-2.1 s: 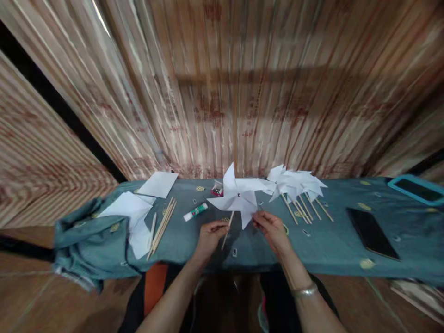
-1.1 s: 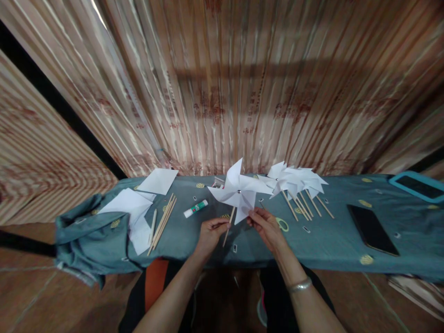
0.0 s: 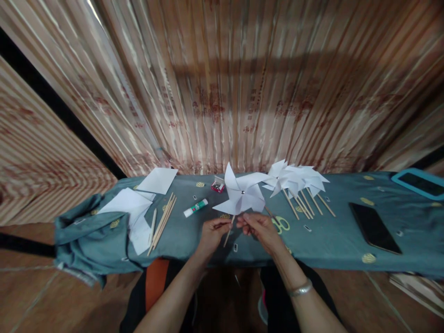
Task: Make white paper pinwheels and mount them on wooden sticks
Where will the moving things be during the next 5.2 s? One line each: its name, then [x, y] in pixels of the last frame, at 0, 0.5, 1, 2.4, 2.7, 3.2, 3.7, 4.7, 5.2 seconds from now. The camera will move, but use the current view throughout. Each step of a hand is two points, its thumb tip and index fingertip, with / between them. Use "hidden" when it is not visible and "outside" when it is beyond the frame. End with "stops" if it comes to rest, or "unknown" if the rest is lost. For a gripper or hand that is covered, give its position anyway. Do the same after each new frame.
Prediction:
white paper pinwheel on a wooden stick: [242, 194] [245, 197] [251, 201] [245, 197] [239, 193] [254, 205] [251, 202] [247, 199] [246, 198]
left hand: [235, 226]/[233, 222] [237, 228]/[233, 225] [239, 232]/[236, 229] [239, 229]/[237, 225] [233, 225]/[230, 221] [242, 235]/[238, 231] [240, 233]/[236, 230] stops
right hand: [244, 216]/[238, 221] [285, 203]/[282, 202] [270, 206]/[267, 206] [251, 211]/[250, 213] [257, 213]/[251, 218] [277, 204]/[272, 201] [270, 208]/[266, 207] [255, 212]/[254, 212] [255, 211]/[254, 213]

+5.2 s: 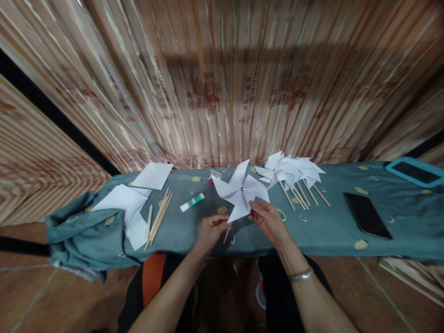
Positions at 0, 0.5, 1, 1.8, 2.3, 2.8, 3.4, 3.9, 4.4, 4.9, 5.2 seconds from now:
white paper pinwheel on a wooden stick: [242, 191] [234, 186] [249, 199] [249, 199] [251, 199] [246, 192] [241, 188] [239, 186] [238, 186] [241, 186] [244, 186]
right hand: [251, 203]/[250, 205] [261, 201]/[255, 206] [270, 199]/[267, 196] [263, 200]/[261, 200] [265, 199]/[263, 198] [258, 202]/[257, 198] [261, 195]/[252, 201] [251, 201]/[243, 208] [267, 195]/[255, 197] [259, 200]/[255, 201] [254, 201]/[251, 203]

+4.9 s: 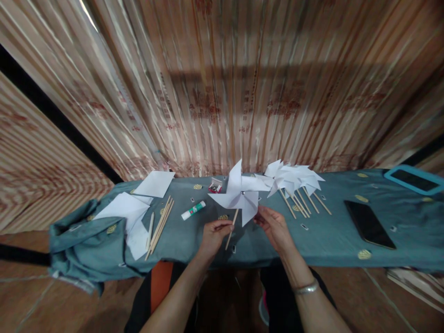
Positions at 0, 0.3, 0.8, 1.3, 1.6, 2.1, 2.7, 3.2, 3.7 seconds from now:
white paper pinwheel on a wooden stick: [242, 194] [245, 194] [247, 195] [248, 195] [233, 185] [227, 175] [248, 160] [264, 169] [269, 176]
left hand: [236, 227]/[233, 223] [239, 227]/[236, 222] [240, 228]/[237, 225] [241, 228]/[238, 225] [235, 219]/[232, 216] [230, 208]/[228, 205] [228, 206]/[224, 198] [231, 209]/[227, 200] [234, 211]/[232, 204]
right hand: [260, 209]/[256, 210] [255, 210]/[252, 211] [248, 212]/[245, 218] [241, 214]/[242, 227] [234, 222]/[238, 232] [227, 222]/[228, 231] [249, 205]/[252, 217] [274, 205]/[276, 210] [279, 207]/[282, 211]

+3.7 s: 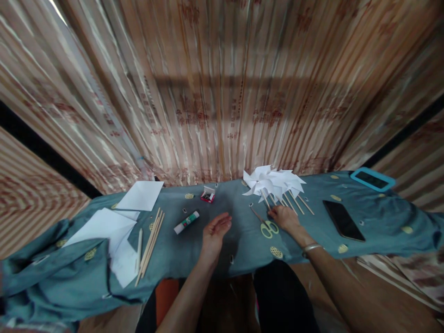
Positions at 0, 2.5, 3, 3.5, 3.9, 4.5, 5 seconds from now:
white square paper sheet: [105, 227] [104, 232] [104, 232] [126, 218] [177, 200] [221, 238] [223, 240]
right hand: [270, 212]/[273, 215] [131, 237]/[127, 242] [130, 235]/[132, 242] [149, 217]/[155, 218] [197, 199]/[196, 200] [239, 257]/[231, 253] [238, 243]/[235, 243]

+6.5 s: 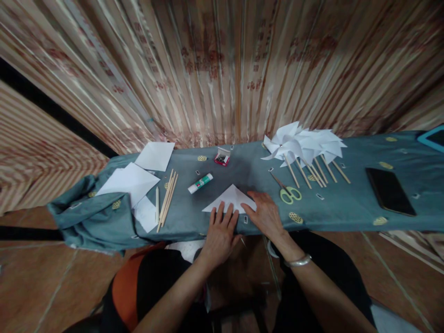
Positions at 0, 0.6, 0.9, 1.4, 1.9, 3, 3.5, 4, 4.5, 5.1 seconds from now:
white square paper sheet: [231, 201] [233, 202] [233, 203] [231, 202] [243, 197] [233, 208] [242, 210] [242, 214] [242, 213] [239, 212]
left hand: [238, 234]/[239, 211] [214, 235]/[217, 213] [208, 236]/[210, 215] [210, 235]/[209, 214] [228, 230]/[232, 212] [219, 226]/[227, 223] [228, 225]/[232, 223] [226, 225]/[229, 217] [236, 231]/[243, 217] [253, 246]/[252, 221]
right hand: [244, 203]/[244, 194] [257, 209]/[255, 196] [267, 211]/[260, 199] [253, 206]/[252, 205] [262, 215]/[259, 217] [252, 216]/[244, 211] [266, 218]/[262, 221] [263, 212]/[263, 218] [259, 208]/[261, 212] [258, 207]/[261, 212]

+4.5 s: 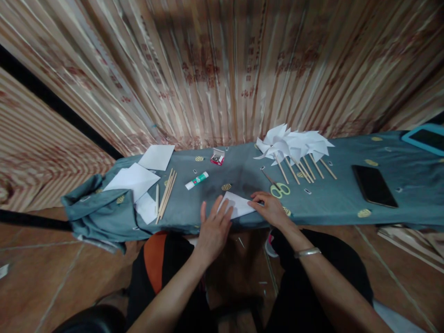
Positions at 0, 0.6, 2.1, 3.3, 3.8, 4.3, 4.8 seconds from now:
white square paper sheet: [234, 206] [232, 206] [236, 208] [230, 185] [228, 191] [227, 190] [221, 198]
left hand: [227, 222]/[233, 209] [243, 236]/[243, 213] [219, 239]/[224, 218] [234, 205]/[233, 205] [202, 189]/[200, 194] [203, 192]/[211, 191] [203, 194]/[208, 195]
right hand: [250, 202]/[252, 206] [249, 201]/[252, 206] [262, 206]/[261, 201] [247, 199]/[248, 198] [246, 206]/[248, 207] [245, 205]/[247, 206] [240, 213]/[240, 212]

